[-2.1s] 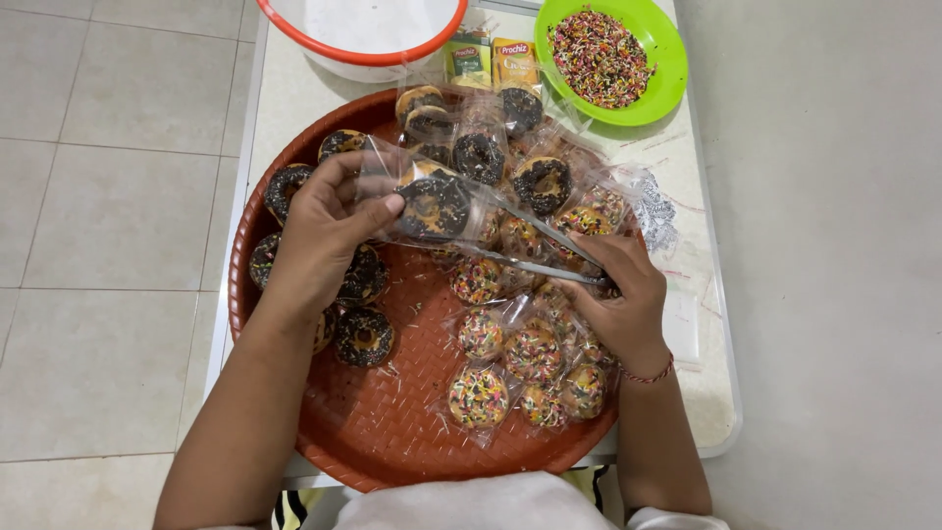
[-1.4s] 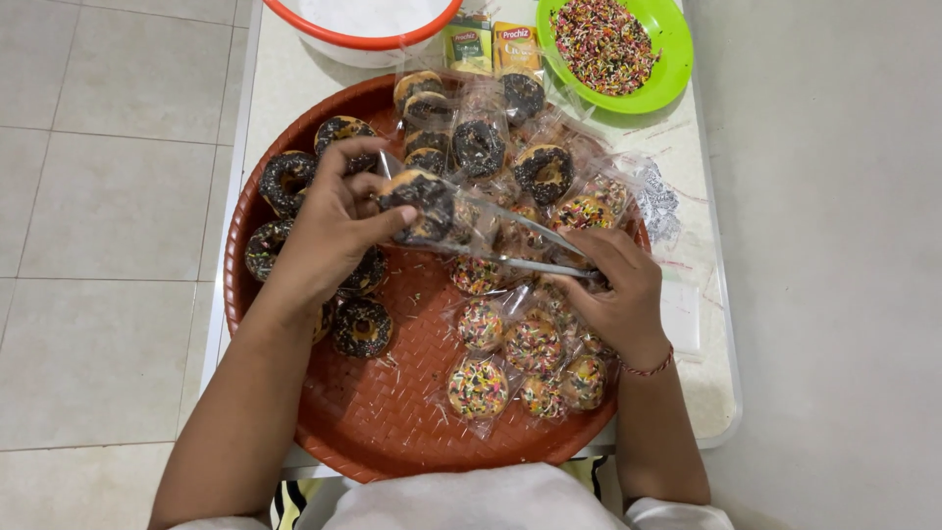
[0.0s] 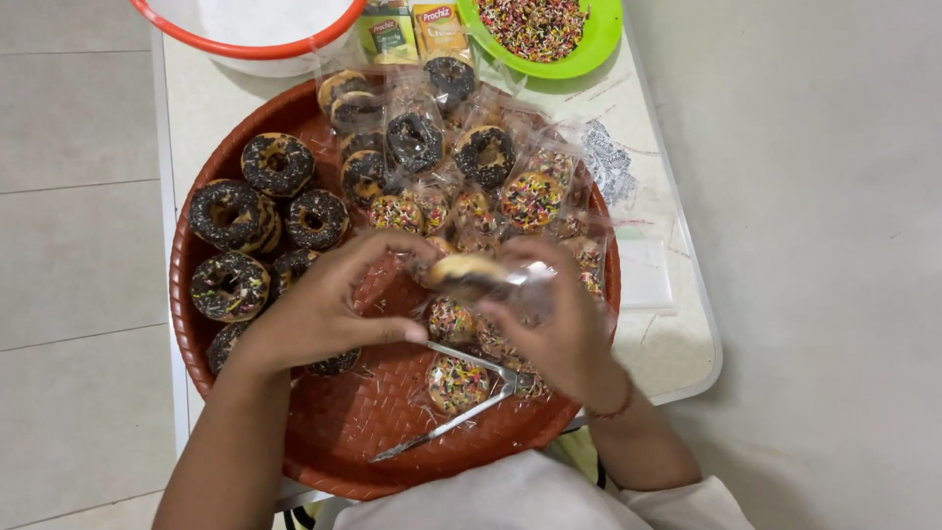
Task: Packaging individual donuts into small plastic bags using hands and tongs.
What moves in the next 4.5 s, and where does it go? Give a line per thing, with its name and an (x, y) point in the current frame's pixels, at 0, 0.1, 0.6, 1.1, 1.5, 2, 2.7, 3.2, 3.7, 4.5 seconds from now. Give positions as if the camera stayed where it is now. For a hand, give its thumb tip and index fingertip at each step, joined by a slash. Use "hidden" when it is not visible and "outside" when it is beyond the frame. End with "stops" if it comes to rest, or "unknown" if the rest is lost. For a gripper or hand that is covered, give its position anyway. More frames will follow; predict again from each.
metal tongs: (459, 392) (459, 392) (459, 392) (459, 392) (459, 392) (459, 392) (459, 392) (442, 389) (436, 346) (509, 267)
chocolate donut: (471, 277) (519, 250) (526, 258) stops
clear plastic bag: (493, 280) (536, 250) (536, 251) (536, 251) (536, 251) (536, 251) (536, 251) (536, 251) (536, 251) hidden
chocolate donut: (333, 358) (333, 358) (333, 358) (333, 358) (333, 358) (333, 358) (333, 358) (333, 358) (333, 358) (402, 241)
clear plastic bag: hidden hidden hidden hidden (633, 265) (638, 221) (342, 166) (279, 158) (267, 164) (335, 189)
left hand: (425, 336)/(434, 254) (410, 298)/(416, 231) (370, 236)/(376, 207) (361, 226)/(368, 204) (364, 227)/(371, 204) (363, 228)/(368, 206) (330, 204)/(345, 176) (286, 184)/(284, 181) (275, 187)/(265, 183) (324, 197)/(323, 189)
right hand: (486, 304)/(515, 241) (530, 285)/(562, 218) (571, 244)/(632, 181) (629, 273)/(636, 266) (648, 262)/(637, 264) (679, 222)/(668, 229) (487, 339)/(469, 308) (471, 434)/(431, 354) (464, 378)/(443, 320) (536, 304)/(530, 240)

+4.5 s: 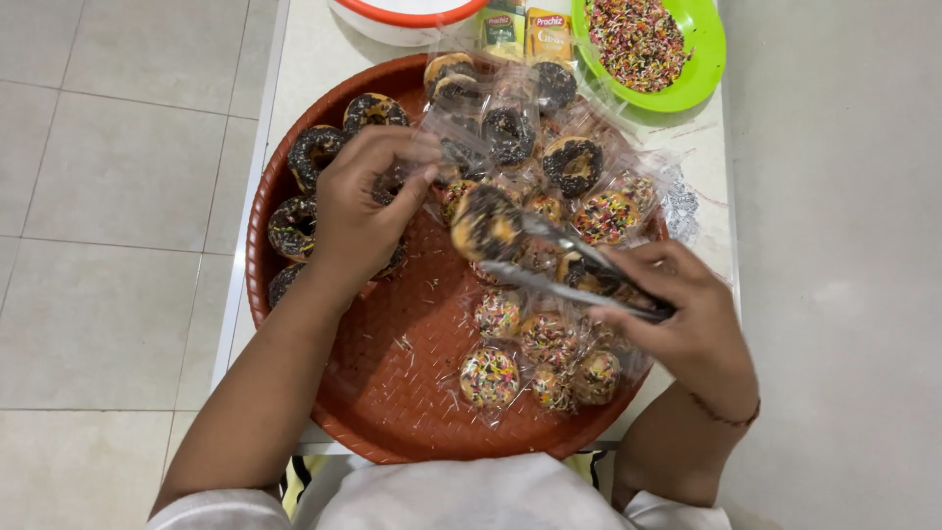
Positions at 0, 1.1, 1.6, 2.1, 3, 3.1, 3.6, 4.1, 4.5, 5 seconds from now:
metal tongs: (577, 275) (588, 270) (573, 264) (570, 236) (556, 246) (555, 244) (546, 248) (544, 250) (587, 260) (472, 388)
chocolate donut: (487, 224) (498, 234) (490, 215) (506, 164) (465, 191) (466, 192) (451, 198) (447, 198) (439, 194) (440, 169)
clear plastic bag: (442, 159) (474, 211) (452, 191) (485, 153) (440, 175) (444, 175) (467, 206) (468, 210) (459, 199) (456, 162)
left hand: (428, 164)/(432, 156) (463, 217)/(491, 188) (479, 212)/(503, 205) (477, 211)/(434, 106) (442, 201)/(402, 117) (448, 204)/(417, 124) (468, 230)/(457, 159) (463, 223)/(456, 162) (446, 196)/(447, 166) (441, 193)/(416, 159)
right hand: (597, 317)/(604, 254) (602, 307)/(607, 244) (582, 300)/(591, 239) (581, 274)/(615, 215) (580, 280)/(608, 233) (581, 280)/(609, 233) (569, 281)/(593, 233) (569, 281)/(583, 234) (612, 298)/(631, 235) (484, 436)/(484, 352)

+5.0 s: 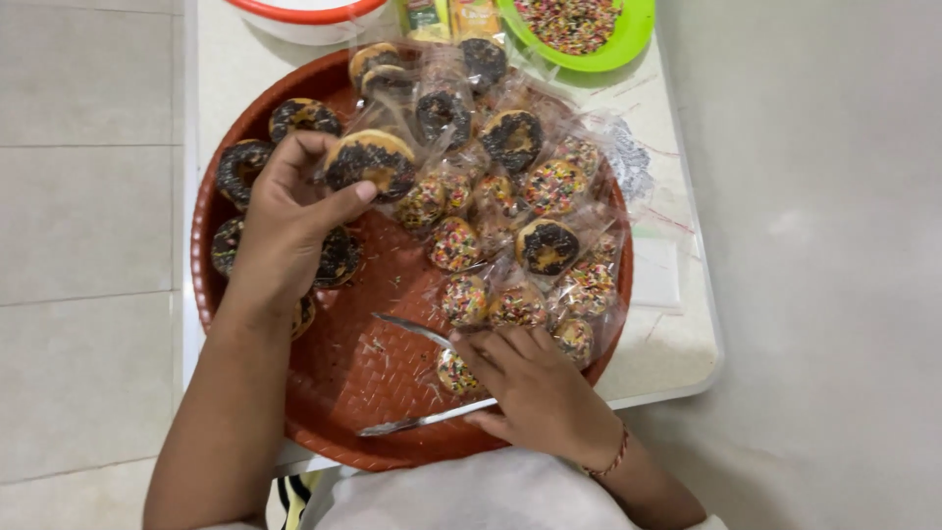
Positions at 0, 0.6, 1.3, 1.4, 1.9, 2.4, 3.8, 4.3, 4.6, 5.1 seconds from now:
metal tongs: (449, 377) (468, 375) stops
chocolate donut: (369, 165) (551, 255) (600, 265) stops
clear plastic bag: (386, 155) (571, 260) (603, 256) stops
clear plastic bag: hidden hidden hidden hidden hidden (648, 276) (463, 213) (470, 226) (480, 230) (484, 226)
left hand: (373, 188)/(341, 158) (412, 259)/(417, 210) (282, 149)/(302, 162) (276, 148)/(297, 161) (274, 147)/(289, 168) (270, 154)/(289, 168) (441, 214)/(451, 192) (446, 225)/(465, 206) (458, 229)/(475, 210) (464, 244)/(488, 213)
right hand: (469, 422)/(454, 340) (540, 287)/(591, 234) (604, 278)/(629, 249) (606, 279)/(627, 252) (678, 273)/(673, 259) (668, 273)/(667, 257) (480, 260)/(475, 228) (477, 255)/(473, 231) (474, 258)/(491, 218) (479, 250)/(477, 243)

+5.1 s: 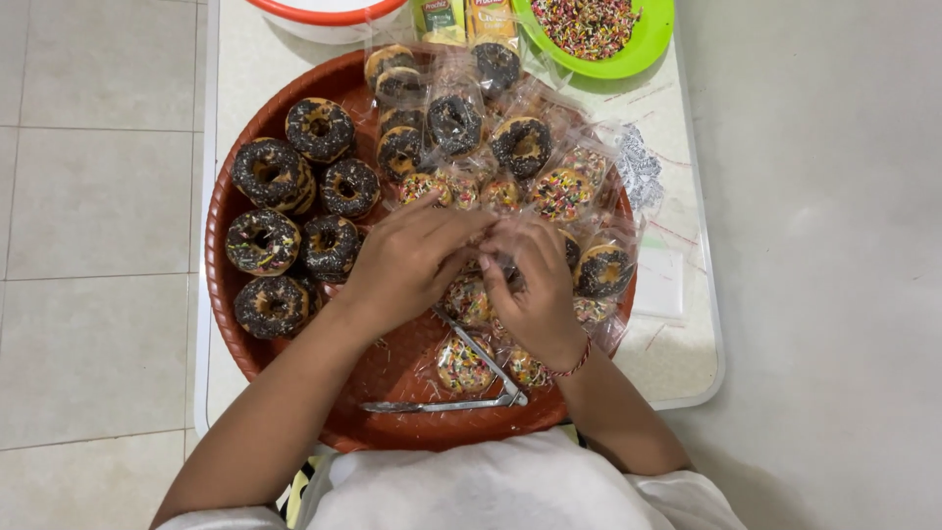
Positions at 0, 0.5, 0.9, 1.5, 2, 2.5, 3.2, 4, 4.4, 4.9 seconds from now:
metal tongs: (465, 374) (465, 374) (465, 374) (465, 374) (465, 374) (441, 369) (451, 349) (404, 271) (478, 227) (478, 223)
chocolate donut: (330, 247) (330, 247) (330, 247) (330, 247) (330, 247) (330, 247) (330, 247) (326, 254) (389, 161) (389, 157)
clear plastic bag: (489, 230) (486, 211) (490, 214) (482, 209) (460, 212) (311, 162) (199, 90) (303, 116) (325, 116) (353, 125)
left hand: (468, 247)/(493, 218) (473, 281)/(501, 212) (486, 252)/(505, 218) (460, 243)/(438, 152) (425, 197)/(435, 163) (272, 169)/(248, 127) (91, 79)/(135, 40) (225, 81)/(261, 55) (261, 84)/(256, 53) (317, 104)/(308, 58)
right hand: (483, 253)/(482, 246) (474, 267)/(467, 249) (469, 280)/(464, 259) (465, 279)/(477, 206) (459, 288)/(460, 236) (466, 412)/(477, 375) (476, 379)/(474, 341) (437, 301)/(427, 242) (500, 259)/(512, 205) (497, 262)/(516, 208)

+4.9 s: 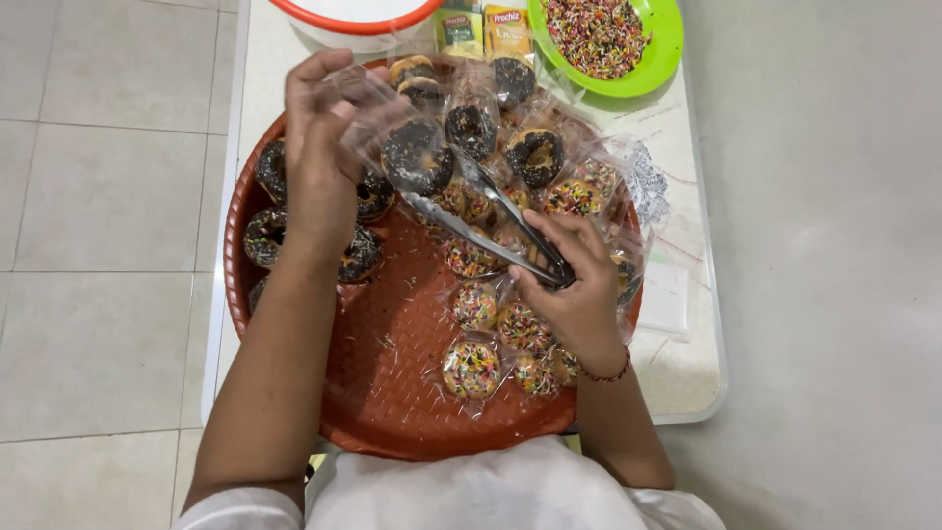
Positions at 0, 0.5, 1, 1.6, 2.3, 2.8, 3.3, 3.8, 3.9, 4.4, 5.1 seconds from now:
metal tongs: (497, 225) (501, 224) (496, 224) (499, 226) (505, 227) (516, 228) (455, 356) (470, 367) stops
chocolate donut: (417, 158) (423, 151) (432, 144) (421, 137) (423, 125) (400, 119) (371, 96) (423, 121) (443, 125) (515, 184) (524, 179)
clear plastic bag: (383, 125) (385, 120) (408, 129) (404, 127) (432, 144) (420, 131) (397, 105) (445, 120) (471, 125) (519, 168) (532, 166)
left hand: (350, 104)/(346, 60) (357, 108)/(344, 33) (409, 122)/(377, 86) (423, 137)/(395, 99) (423, 140)/(380, 91) (402, 125)/(360, 80) (356, 104)/(347, 98) (406, 129)/(402, 108) (426, 140)/(418, 113) (418, 134)/(375, 91) (431, 146)/(393, 96)
right hand: (512, 266)/(533, 213) (516, 264)/(541, 211) (519, 258)/(540, 209) (514, 255)/(540, 212) (519, 258)/(540, 209) (526, 263)/(552, 212) (475, 398)/(469, 332) (502, 193)/(552, 110) (473, 178)/(534, 77) (541, 183)/(529, 156) (699, 237)/(693, 231)

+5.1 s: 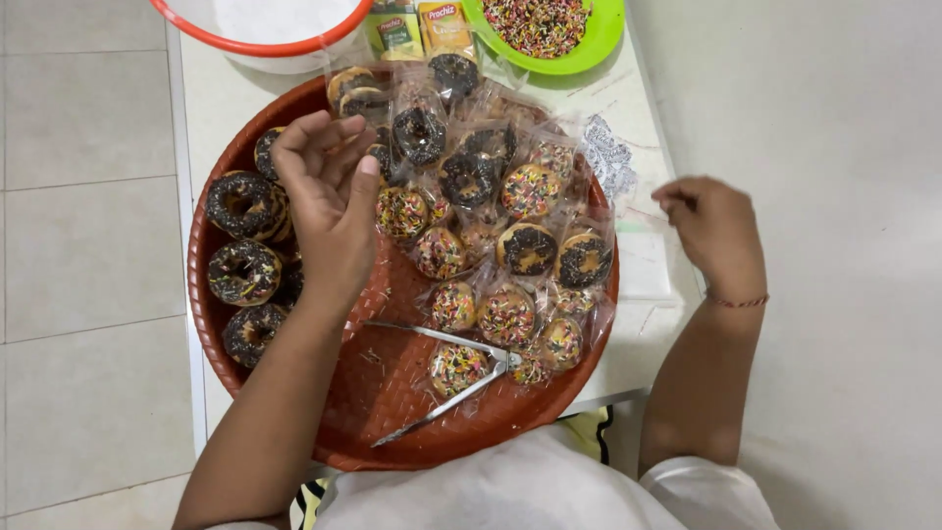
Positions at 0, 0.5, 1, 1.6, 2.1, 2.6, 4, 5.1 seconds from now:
metal tongs: (453, 371) (453, 371) (453, 371) (453, 371) (453, 371) (453, 371) (424, 367) (333, 217)
clear plastic bag: hidden (637, 263) (495, 222) (442, 191) (413, 167) (400, 147) (146, 120) (76, 134)
clear plastic bag: hidden hidden hidden (469, 221) (704, 206) (642, 263) stops
left hand: (370, 161)/(319, 119) (374, 164)/(331, 124) (438, 227)/(473, 182) (440, 210)/(449, 164) (398, 166)/(427, 165) (399, 168)/(408, 159) (166, 162)/(172, 152) (117, 181)/(124, 170)
right hand: (665, 204)/(658, 199) (639, 261)/(634, 256) (508, 236)/(506, 225) (474, 208)/(502, 177) (724, 193)/(747, 184) (643, 259)/(646, 244) (453, 410)/(453, 326) (361, 252)/(371, 190)

